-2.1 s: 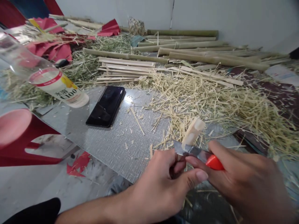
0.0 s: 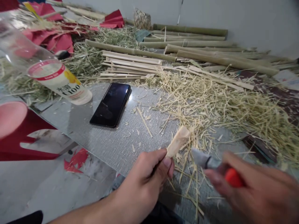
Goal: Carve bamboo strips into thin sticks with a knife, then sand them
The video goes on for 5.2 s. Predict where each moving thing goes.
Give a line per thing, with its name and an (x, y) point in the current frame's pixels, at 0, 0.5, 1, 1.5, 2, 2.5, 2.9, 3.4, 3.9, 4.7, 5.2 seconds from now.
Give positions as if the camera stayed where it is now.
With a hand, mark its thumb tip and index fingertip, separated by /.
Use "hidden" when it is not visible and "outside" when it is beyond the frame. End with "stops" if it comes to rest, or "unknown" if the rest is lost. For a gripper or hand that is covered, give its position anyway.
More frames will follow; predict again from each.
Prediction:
pale carved bamboo strip: (176, 144) (178, 145) (174, 146) (180, 146) (176, 149) (164, 153) (179, 154) (179, 152) (163, 156) (180, 157) (164, 155)
orange-handled utility knife: (226, 172) (206, 165) (202, 176) (206, 170) (200, 179) (261, 165) (200, 180) (204, 170) (204, 171) (205, 173) (227, 172)
left hand: (171, 158)/(168, 182) (172, 164)/(166, 187) (172, 161)/(165, 188) (170, 170)/(163, 197) (174, 166)/(167, 193) (164, 173)/(158, 201) (170, 169)/(172, 188) (173, 169)/(168, 193) (161, 161)/(161, 182) (172, 174)/(165, 195) (162, 165)/(154, 185)
right hand: (214, 173)/(229, 177) (194, 169)/(212, 172) (183, 176)/(205, 184) (232, 160)/(241, 170) (178, 182)/(200, 188) (223, 159)/(242, 173) (180, 180)/(202, 185) (182, 176)/(208, 175) unknown

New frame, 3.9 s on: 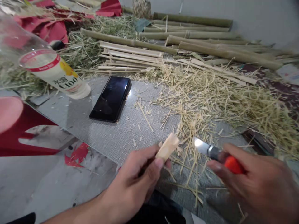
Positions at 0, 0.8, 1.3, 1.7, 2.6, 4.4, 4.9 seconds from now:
pale carved bamboo strip: (166, 149) (183, 150) (167, 148) (180, 150) (162, 149) (169, 161) (176, 148)
orange-handled utility knife: (206, 164) (207, 166) (228, 164) (200, 166) (212, 165) hidden (192, 169)
left hand: (164, 154)/(164, 174) (175, 166)/(168, 186) (165, 158)/(157, 177) (172, 167)/(168, 184) (164, 155)/(156, 176) (164, 169)/(158, 189) (171, 167)/(170, 181)

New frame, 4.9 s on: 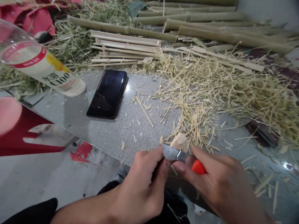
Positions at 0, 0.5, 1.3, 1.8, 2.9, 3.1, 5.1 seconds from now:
pale carved bamboo strip: (177, 142) (168, 150) (161, 147) (180, 146) (155, 143) (172, 145) (157, 155)
orange-handled utility knife: (193, 163) (222, 150) (247, 153) (202, 162) (249, 141) (196, 163) hidden
left hand: (172, 163)/(171, 176) (163, 159)/(162, 178) (160, 162)/(156, 182) (173, 162)/(168, 181) (155, 153)/(149, 172) (167, 161)/(162, 178) (156, 163)/(149, 182)
right hand: (173, 167)/(191, 171) (215, 154)/(228, 165) (229, 144)/(241, 155) (185, 165)/(205, 165) (211, 148)/(230, 150) (177, 167)/(198, 168) unknown

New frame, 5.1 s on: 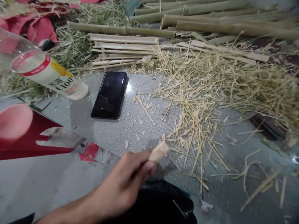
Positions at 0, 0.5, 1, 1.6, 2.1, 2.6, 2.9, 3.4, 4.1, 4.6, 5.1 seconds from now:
pale carved bamboo strip: (158, 153) (181, 141) (168, 150) (181, 150) (182, 149) (162, 150) (176, 145) (171, 155) (164, 147) (168, 150) (154, 145)
orange-handled utility knife: hidden (200, 158) (237, 153) (204, 168) (204, 167) (254, 149) (197, 164) (209, 157) (202, 167) (199, 160) (212, 156)
left hand: (157, 160)/(150, 179) (174, 159)/(170, 176) (163, 160)/(158, 181) (172, 168)/(171, 184) (171, 168)/(165, 186) (160, 159)/(156, 177) (170, 163)/(165, 180) (169, 161)/(166, 179) (163, 154)/(160, 173) (165, 161)/(162, 178) (153, 152)/(146, 170)

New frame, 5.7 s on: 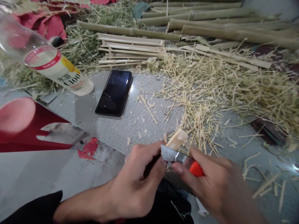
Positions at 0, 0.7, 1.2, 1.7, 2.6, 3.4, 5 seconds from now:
pale carved bamboo strip: (175, 141) (151, 141) (173, 141) (165, 145) (165, 146) (167, 150) (172, 143)
orange-handled utility knife: (191, 164) (190, 164) (189, 163) (219, 163) (216, 155) (201, 162) (193, 158)
left hand: (171, 163)/(166, 175) (155, 149)/(151, 168) (165, 158)/(162, 174) (164, 153)/(164, 170) (163, 155)/(160, 175) (169, 156)/(160, 178) (164, 160)/(164, 175)

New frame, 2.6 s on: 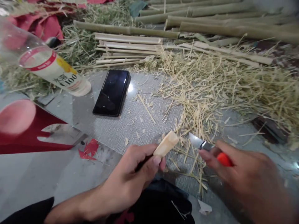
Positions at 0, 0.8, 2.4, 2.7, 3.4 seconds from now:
pale carved bamboo strip: (165, 146) (167, 150) (172, 142) (161, 148) (153, 143)
orange-handled utility knife: (218, 154) (202, 162) (194, 158) (216, 154) (253, 140)
left hand: (162, 154)/(159, 175) (168, 155)/(159, 177) (164, 159)/(164, 175) (158, 155)/(156, 176) (156, 153)/(150, 175)
right hand: (208, 157)/(224, 163) (183, 164)/(212, 167) (174, 162)/(198, 163) (196, 163)/(216, 168) (229, 123)/(226, 127)

